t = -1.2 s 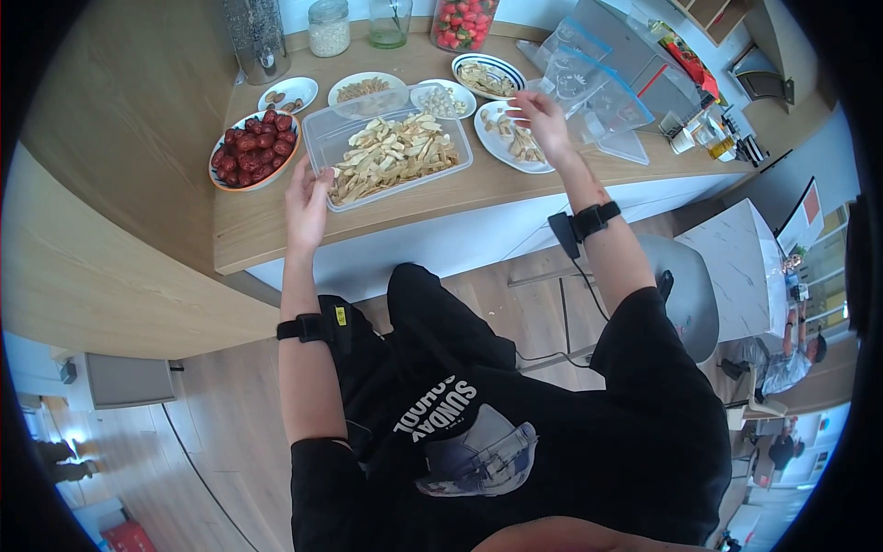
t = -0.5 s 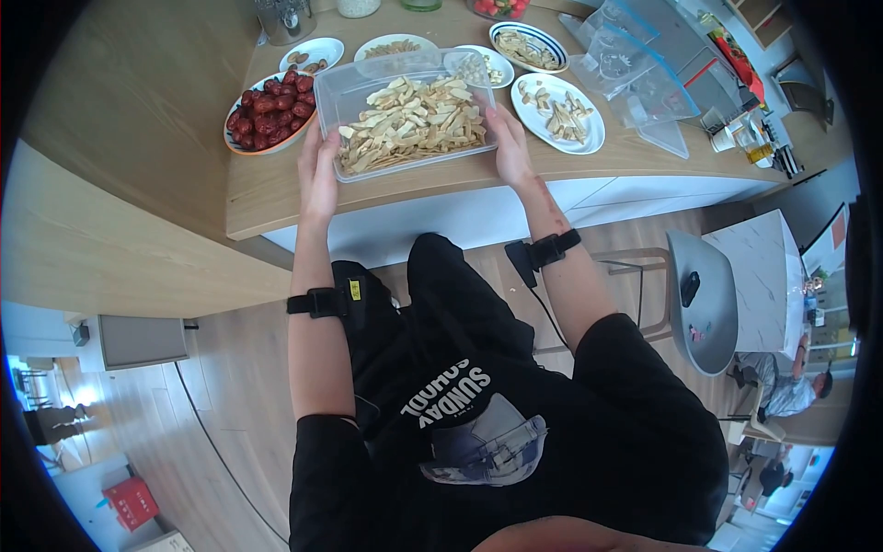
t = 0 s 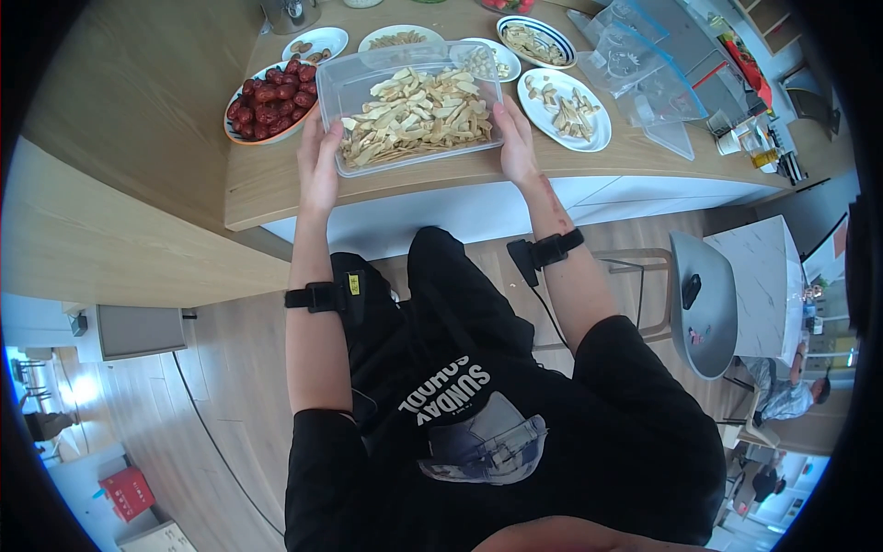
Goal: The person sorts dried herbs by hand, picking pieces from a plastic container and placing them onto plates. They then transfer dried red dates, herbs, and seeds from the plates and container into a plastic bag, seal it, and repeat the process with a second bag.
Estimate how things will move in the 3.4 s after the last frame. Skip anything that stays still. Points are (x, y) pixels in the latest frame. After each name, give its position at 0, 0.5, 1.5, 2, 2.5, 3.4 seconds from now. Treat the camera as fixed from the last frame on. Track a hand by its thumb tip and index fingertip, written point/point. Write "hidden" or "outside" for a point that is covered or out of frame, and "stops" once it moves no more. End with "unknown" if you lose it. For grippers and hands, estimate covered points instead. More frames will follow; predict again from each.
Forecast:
right hand: (499, 103)/(485, 89) (506, 97)/(505, 81) (408, 115)/(403, 106) (373, 141)/(365, 136) (420, 106)/(416, 99) (521, 78)/(515, 70)

